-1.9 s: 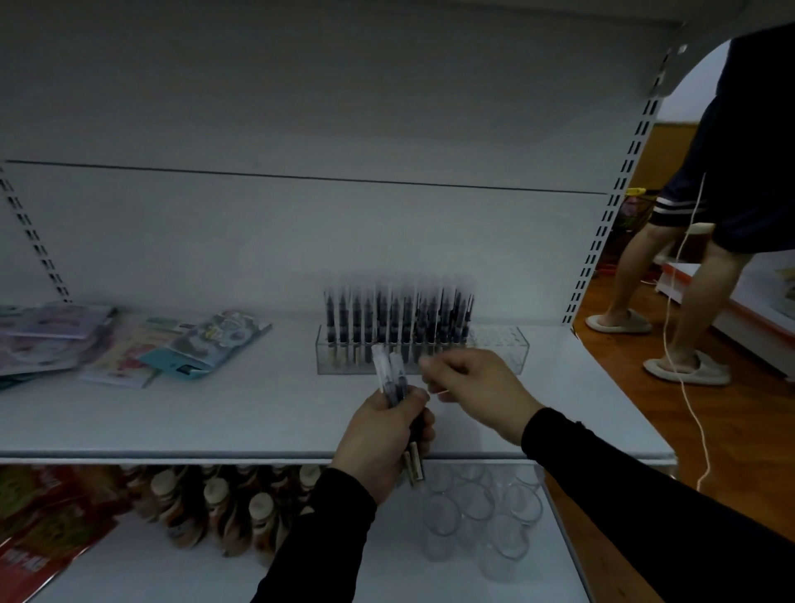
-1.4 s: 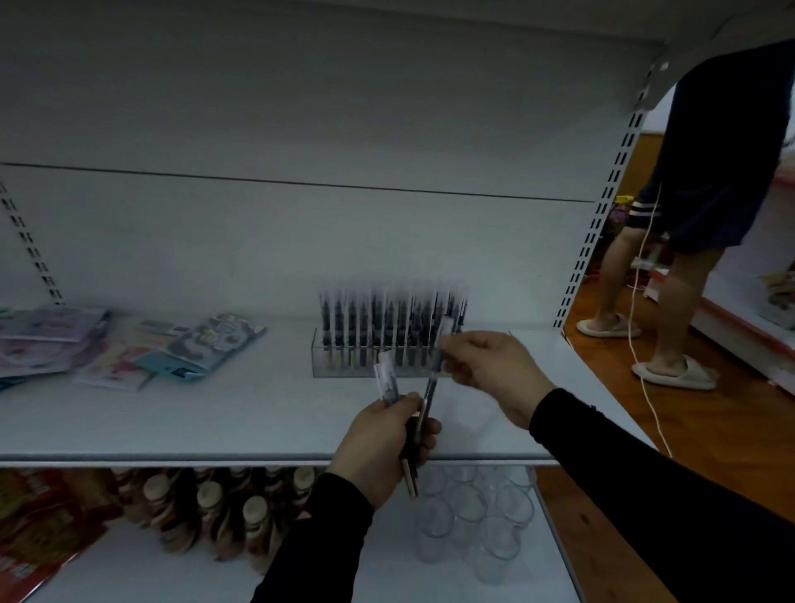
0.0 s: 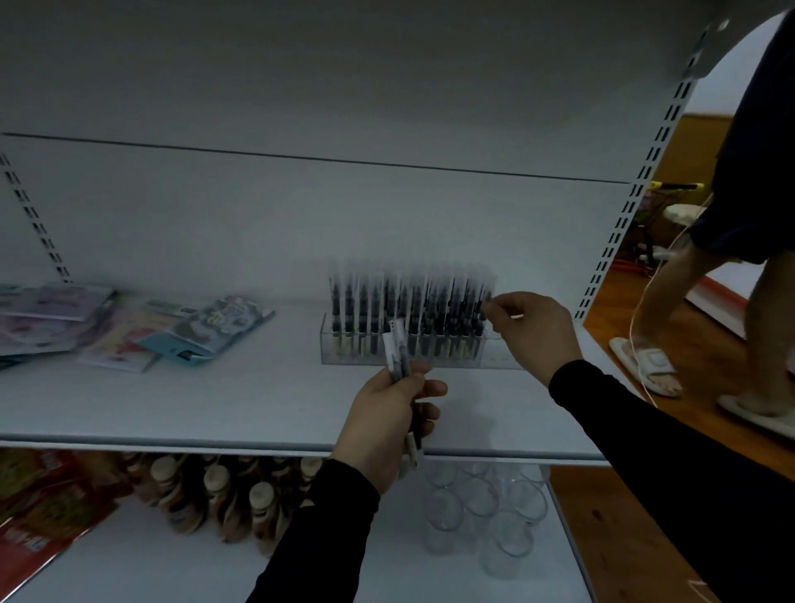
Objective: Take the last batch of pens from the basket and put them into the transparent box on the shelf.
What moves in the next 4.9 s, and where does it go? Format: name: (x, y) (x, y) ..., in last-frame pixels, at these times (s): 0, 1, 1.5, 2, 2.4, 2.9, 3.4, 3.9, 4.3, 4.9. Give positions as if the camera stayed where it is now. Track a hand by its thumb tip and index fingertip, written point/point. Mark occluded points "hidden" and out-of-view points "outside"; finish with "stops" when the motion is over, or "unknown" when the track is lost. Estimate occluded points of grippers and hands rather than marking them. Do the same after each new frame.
black pen with clear cap: hidden (517, 314) (504, 286) (489, 309) (491, 307) (491, 307) (491, 307) (491, 307) (491, 307) hidden
black pen with clear cap: hidden (400, 396) (413, 379) (416, 379) (429, 386) (473, 389) (538, 312) (516, 283) (509, 283) (497, 313)
left hand: (417, 375)/(432, 369) (415, 376)/(426, 372) (426, 367)/(435, 363) (431, 369)/(440, 362) (451, 380)/(453, 371) (511, 393)/(514, 384) (466, 411)/(439, 371) stops
right hand: (489, 302)/(487, 307) (537, 276)/(527, 280) (517, 256)/(509, 261) (498, 287)/(493, 296) (515, 293)/(507, 300) (489, 345)/(480, 354) (565, 274)/(552, 289) (542, 248)/(530, 273) (529, 250)/(522, 272) (514, 288)/(509, 297)

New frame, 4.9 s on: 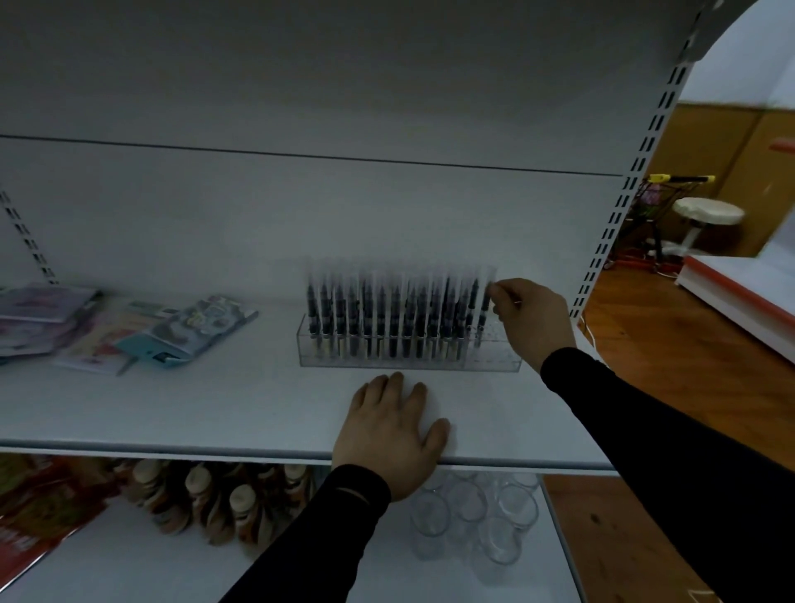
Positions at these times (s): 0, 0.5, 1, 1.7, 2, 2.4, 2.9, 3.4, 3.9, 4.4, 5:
large bunch of black pens: hidden hidden outside outside outside outside outside outside outside outside (411, 465)
left hand: (443, 421)/(419, 377) (435, 413)/(411, 377) (421, 586)/(392, 516) outside outside outside outside outside outside outside/(496, 586) (438, 440)/(430, 441)
right hand: (496, 287)/(493, 297) (521, 363)/(519, 344) (514, 568)/(510, 512) outside outside outside outside outside outside (496, 570)/(466, 562) (537, 355)/(536, 357)

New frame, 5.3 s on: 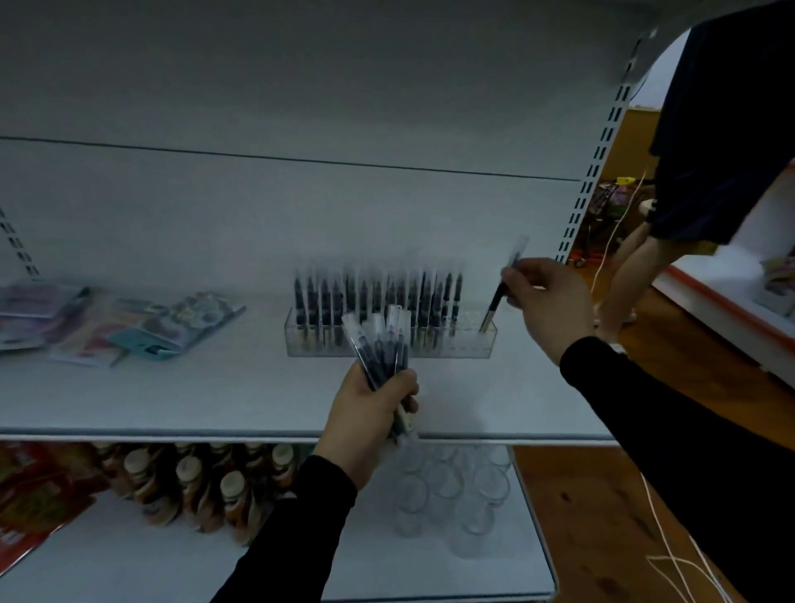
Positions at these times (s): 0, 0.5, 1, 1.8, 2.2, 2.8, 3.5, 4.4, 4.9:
large bunch of black pens: (386, 363) (391, 350) (389, 347) (403, 354) (417, 361) (402, 358) (399, 352) (401, 354) (413, 367)
black pen with clear cap: (502, 287) (489, 272) (475, 285) (468, 300) stops
black pen with clear cap: hidden hidden hidden hidden hidden (487, 311) (482, 290) (479, 298) (479, 298)
left hand: (409, 369)/(407, 367) (415, 354)/(413, 355) (413, 352)/(412, 356) (428, 361)/(426, 359) (443, 372)/(443, 362) (425, 362)/(420, 370) (423, 357)/(418, 365) (425, 360)/(421, 366) (443, 377)/(439, 377)
right hand: (506, 267)/(508, 271) (495, 256)/(496, 257) (480, 269)/(479, 268) (482, 297)/(481, 305) (447, 334)/(437, 356) (507, 281)/(500, 287) (494, 268)/(491, 268) (493, 286)/(495, 288) (459, 328)/(451, 345)

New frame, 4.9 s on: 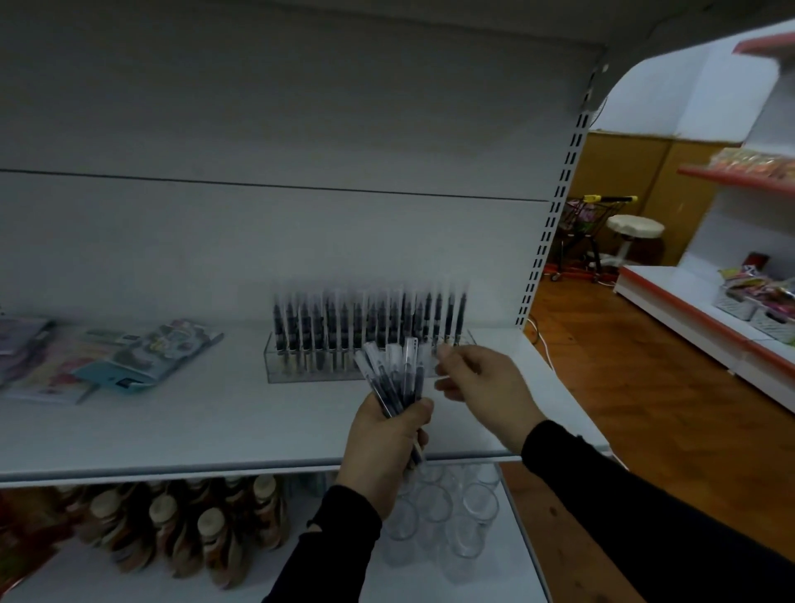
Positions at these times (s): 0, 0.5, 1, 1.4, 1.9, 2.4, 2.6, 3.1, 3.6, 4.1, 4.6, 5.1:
large bunch of black pens: (396, 389) (385, 390) (373, 380) (372, 376) (375, 379) (387, 388) (389, 389) (366, 386) (364, 378) (365, 379) (378, 386) (396, 396)
black pen with clear cap: hidden (437, 363) (452, 298) (434, 308) hidden hidden hidden hidden hidden hidden hidden hidden
black pen with clear cap: hidden hidden hidden hidden hidden hidden (408, 382) (450, 331) (451, 299) (440, 320) hidden hidden
left hand: (427, 398)/(423, 398) (409, 389)/(411, 398) (399, 381)/(400, 394) (396, 378)/(396, 391) (398, 382)/(401, 391) (410, 390)/(414, 390) (414, 393)/(422, 389) (392, 383)/(396, 389) (388, 379)/(391, 389) (389, 380)/(394, 388) (406, 392)/(404, 394) (426, 403)/(421, 413)
right hand: (441, 348)/(434, 366) (453, 333)/(441, 345) (470, 269)/(464, 274) (444, 284)/(439, 295) (441, 308)/(439, 325) (418, 357)/(412, 377) (414, 367)/(406, 382) (474, 295)/(465, 304) (463, 268)/(458, 284) (452, 299)/(448, 314) (442, 332)/(439, 350) (435, 355)/(428, 375)

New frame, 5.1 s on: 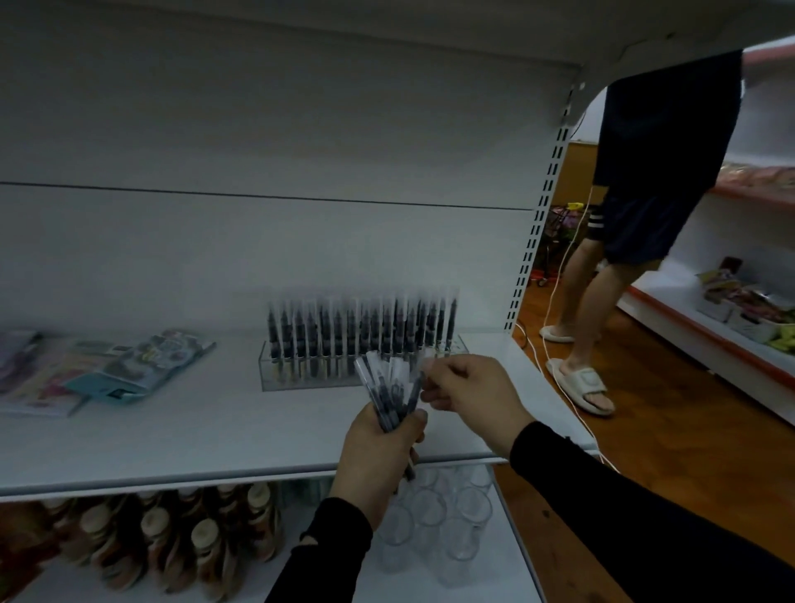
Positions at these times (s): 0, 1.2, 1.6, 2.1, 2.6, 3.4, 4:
large bunch of black pens: (390, 400) (369, 386) (371, 386) (386, 392) (384, 395) (378, 388) (375, 386)
black pen with clear cap: (415, 392) (447, 324) (445, 327) hidden hidden hidden hidden
black pen with clear cap: hidden hidden hidden hidden (433, 376) (465, 306) (456, 325)
left hand: (419, 407)/(415, 417) (390, 390)/(393, 399) (392, 391)/(396, 397) (409, 396)/(411, 397) (409, 401)/(412, 404) (400, 393)/(404, 400) (396, 394)/(399, 400)
right hand: (427, 360)/(421, 379) (452, 298)/(448, 312) (452, 306)/(455, 326) (425, 357)/(421, 377) (453, 337)/(442, 354) (477, 278)/(476, 279) (462, 304)/(460, 315)

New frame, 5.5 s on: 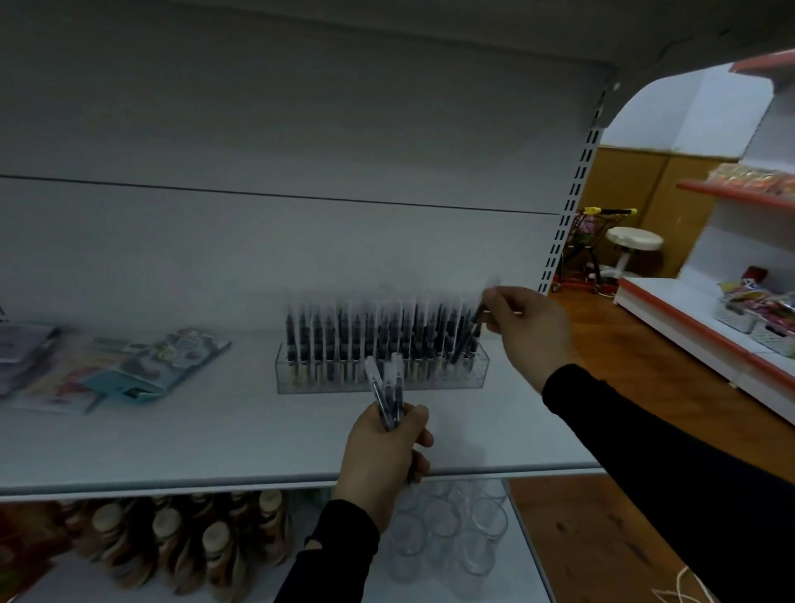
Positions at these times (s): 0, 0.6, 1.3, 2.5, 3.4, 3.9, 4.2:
large bunch of black pens: (389, 400) (387, 394) (393, 395) (393, 401) (390, 394) (407, 397) (423, 403)
black pen with clear cap: (472, 326) (450, 330) hidden hidden hidden hidden hidden
black pen with clear cap: hidden hidden hidden (476, 328) (458, 336) hidden hidden
left hand: (419, 408)/(420, 419) (411, 397)/(412, 414) (415, 396)/(420, 407) (417, 404)/(427, 414) (407, 394)/(419, 403) (424, 400)/(438, 404) (440, 407)/(457, 420)
right hand: (490, 291)/(481, 304) (455, 305)/(450, 318) (450, 327)/(451, 352) (495, 296)/(485, 317) (466, 314)/(463, 335) (445, 359)/(444, 384) (432, 384)/(426, 403)

